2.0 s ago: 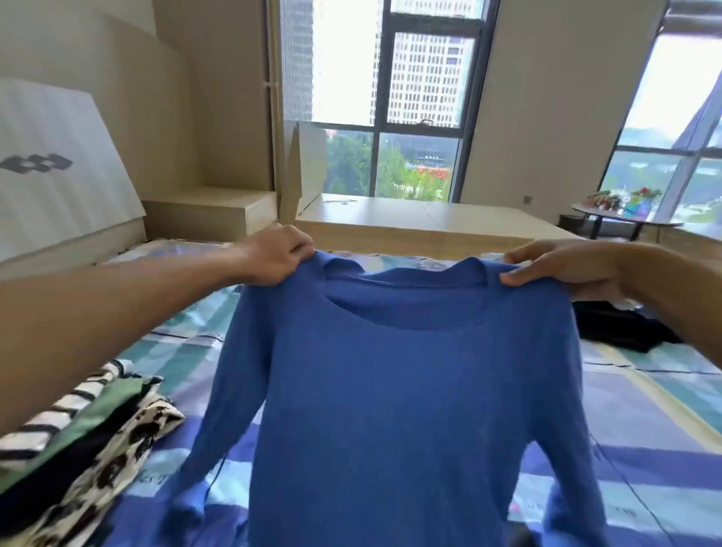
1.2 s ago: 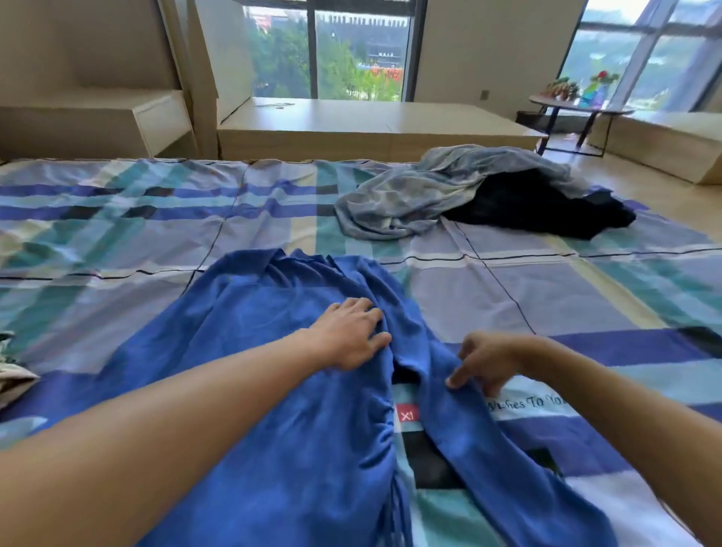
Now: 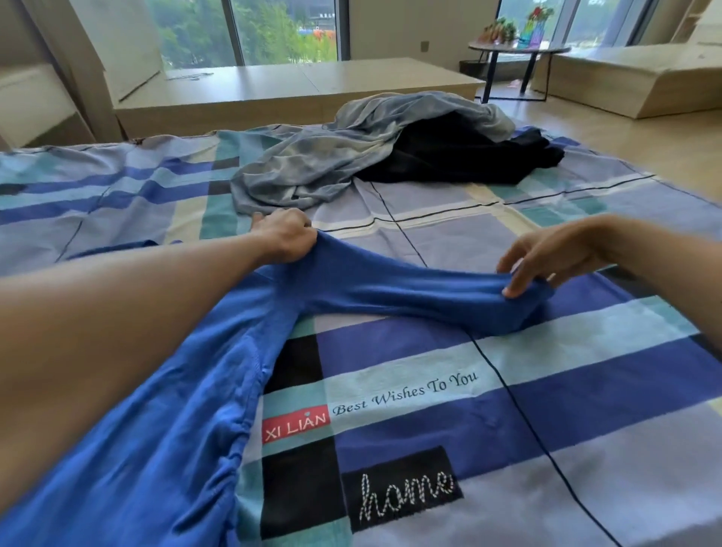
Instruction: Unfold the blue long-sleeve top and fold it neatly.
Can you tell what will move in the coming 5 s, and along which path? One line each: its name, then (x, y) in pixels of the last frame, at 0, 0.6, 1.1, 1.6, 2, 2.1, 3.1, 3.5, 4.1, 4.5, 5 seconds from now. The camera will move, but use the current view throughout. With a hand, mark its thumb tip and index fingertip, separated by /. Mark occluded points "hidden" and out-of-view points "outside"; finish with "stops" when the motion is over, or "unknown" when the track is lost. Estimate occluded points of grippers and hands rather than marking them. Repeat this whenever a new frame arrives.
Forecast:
blue long-sleeve top: (169, 429) (187, 446) (157, 348) (128, 447) (153, 432) (175, 428) (113, 468) (100, 470) (88, 479) (88, 451) (187, 430)
left hand: (302, 231)/(297, 245) (346, 257)/(342, 233) (382, 263)/(356, 240) (127, 152)/(200, 200) (57, 296)/(60, 270) (50, 293)/(58, 271) outside outside outside outside/(1, 227) (65, 301)/(75, 297)
right hand: (506, 296)/(498, 290) (519, 247)/(543, 271) (535, 234)/(533, 238) (216, 156)/(218, 149) (92, 270)/(89, 257) (105, 286)/(104, 269) (22, 369)/(61, 322) (26, 358)/(82, 312) outside (73, 204)/(83, 207) (270, 249)/(280, 245)

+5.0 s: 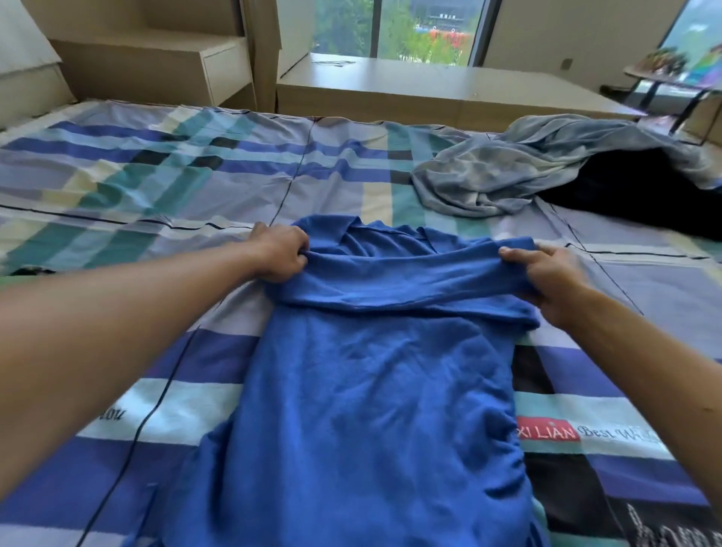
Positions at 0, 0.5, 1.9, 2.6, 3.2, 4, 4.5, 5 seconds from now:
blue long-sleeve top: (384, 395) (379, 384) (387, 368) (371, 347) (352, 344) (349, 359) (293, 366) (291, 352)
left hand: (305, 253)/(306, 251) (342, 278)/(334, 208) (310, 329)/(289, 316) (280, 236)/(279, 251) (457, 381)/(425, 316) (307, 236)/(327, 277) (291, 270)/(279, 220) (253, 308)/(218, 263)
right hand: (494, 253)/(502, 251) (454, 287)/(473, 221) (473, 319)/(493, 299) (500, 273)/(498, 291) (479, 315)/(479, 327) (369, 253)/(374, 241) (306, 339)/(325, 290) (310, 335)/(338, 286)

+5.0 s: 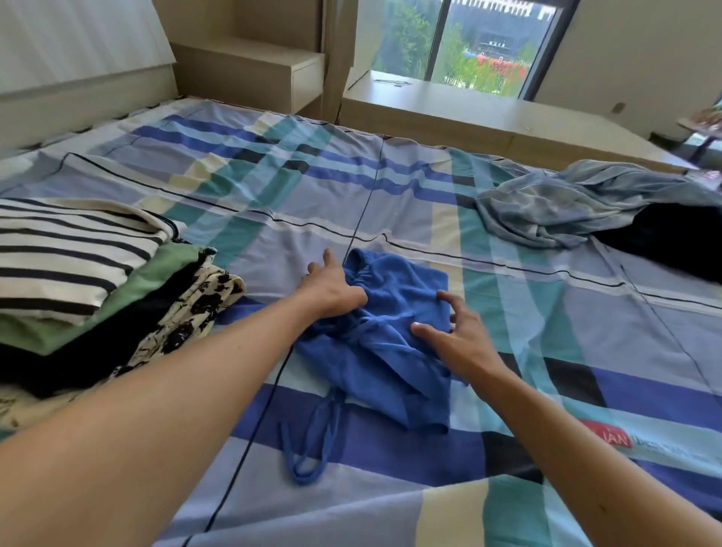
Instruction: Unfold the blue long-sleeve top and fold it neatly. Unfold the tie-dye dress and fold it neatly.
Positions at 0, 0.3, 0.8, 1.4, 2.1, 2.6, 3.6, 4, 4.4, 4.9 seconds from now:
blue long-sleeve top: (384, 338) (393, 339) (458, 315) (439, 335) hidden outside outside stops
left hand: (357, 297)/(326, 256) (366, 306)/(352, 283) (423, 271)/(421, 219) (425, 285)/(431, 279) outside outside outside/(18, 206) outside/(14, 203) (137, 188)/(138, 175) (514, 301)/(506, 289)
right hand: (409, 326)/(429, 290) (420, 338)/(430, 284) (495, 280)/(466, 173) (485, 389)/(469, 360) outside outside outside/(43, 213) outside/(66, 214) (144, 244)/(171, 215) (522, 323)/(522, 300)

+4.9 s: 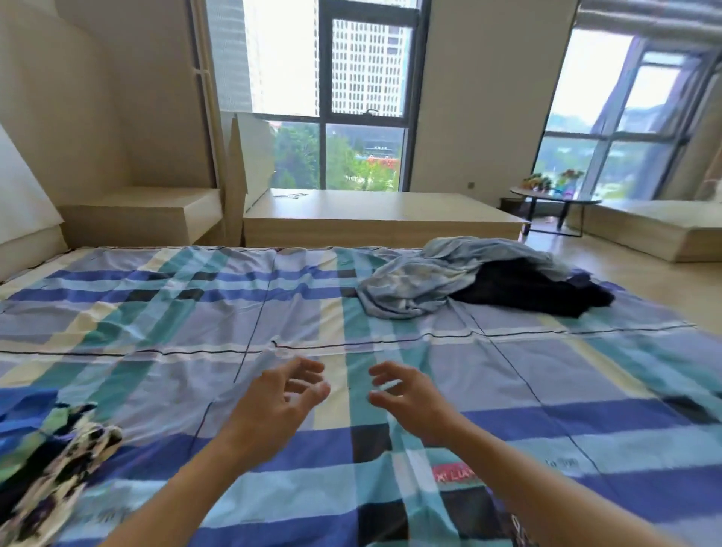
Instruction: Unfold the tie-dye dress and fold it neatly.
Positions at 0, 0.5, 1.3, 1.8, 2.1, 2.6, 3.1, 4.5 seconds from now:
blue-grey tie-dye dress: (440, 274) (440, 274) (416, 282) (423, 324) (399, 378) (414, 397) (405, 413) (363, 423)
left hand: (331, 387)/(327, 379) (350, 379)/(347, 370) (338, 381)/(327, 354) unknown
right hand: (367, 396)/(368, 376) (384, 354)/(386, 338) (340, 338)/(339, 345) (371, 379)/(358, 367) (427, 459)/(405, 395) (382, 432)/(359, 423) (406, 495)/(378, 393) (438, 368)/(442, 360)

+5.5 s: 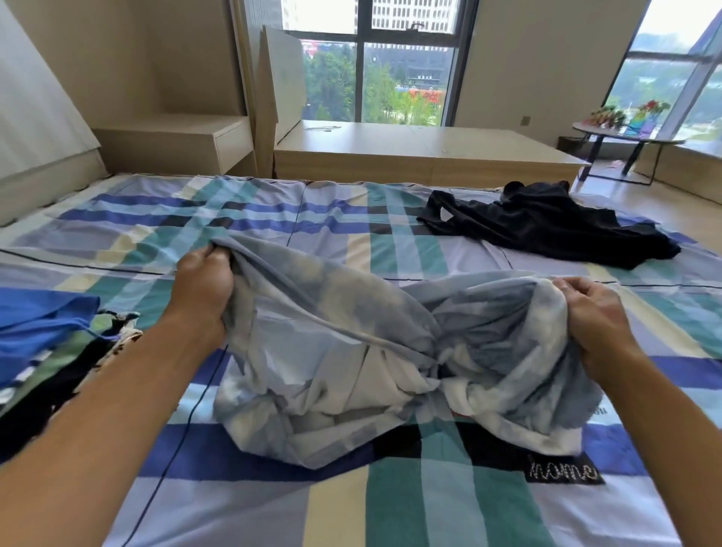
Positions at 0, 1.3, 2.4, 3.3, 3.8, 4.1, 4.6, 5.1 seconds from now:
blue-grey tie-dye dress: (400, 361) (340, 373) (353, 375) (362, 196) (354, 167) (346, 193) (308, 218) (337, 205)
left hand: (223, 242)/(248, 240) (345, 297)/(310, 295) (301, 256)/(319, 246) outside outside outside outside (69, 14)/(168, 0)
right hand: (545, 276)/(537, 284) (384, 357)/(373, 332) (416, 380)/(411, 360) outside outside outside/(501, 15) (502, 57)/outside outside

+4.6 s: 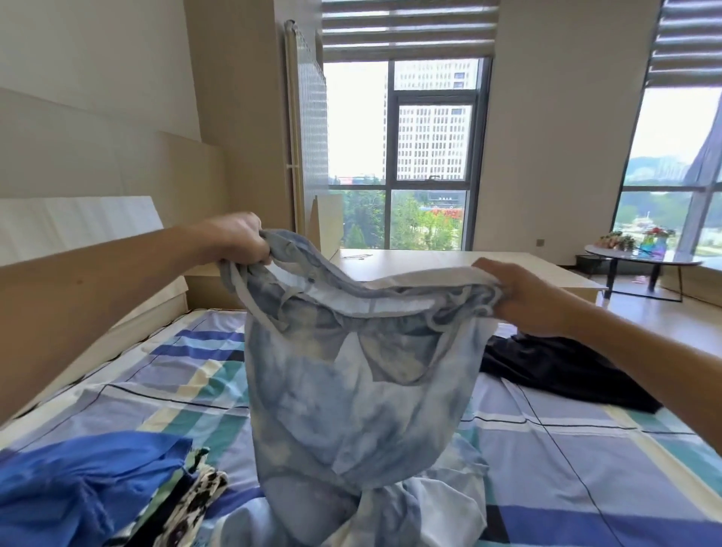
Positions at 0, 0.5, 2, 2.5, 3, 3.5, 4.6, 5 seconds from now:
blue-grey tie-dye dress: (361, 412) (379, 410) (382, 366) (395, 195) (451, 104) (430, 282) (423, 398) (421, 399)
left hand: (267, 261)/(263, 261) (266, 335)/(295, 297) (281, 291)/(324, 243) outside outside (322, 94)/(342, 101) (329, 271)/(334, 277) (427, 204)/(425, 216)
right hand: (472, 313)/(463, 293) (487, 244)/(485, 247) (473, 283)/(452, 228) outside outside (533, 54)/(533, 72) (478, 266)/(487, 270) (409, 221)/(400, 221)

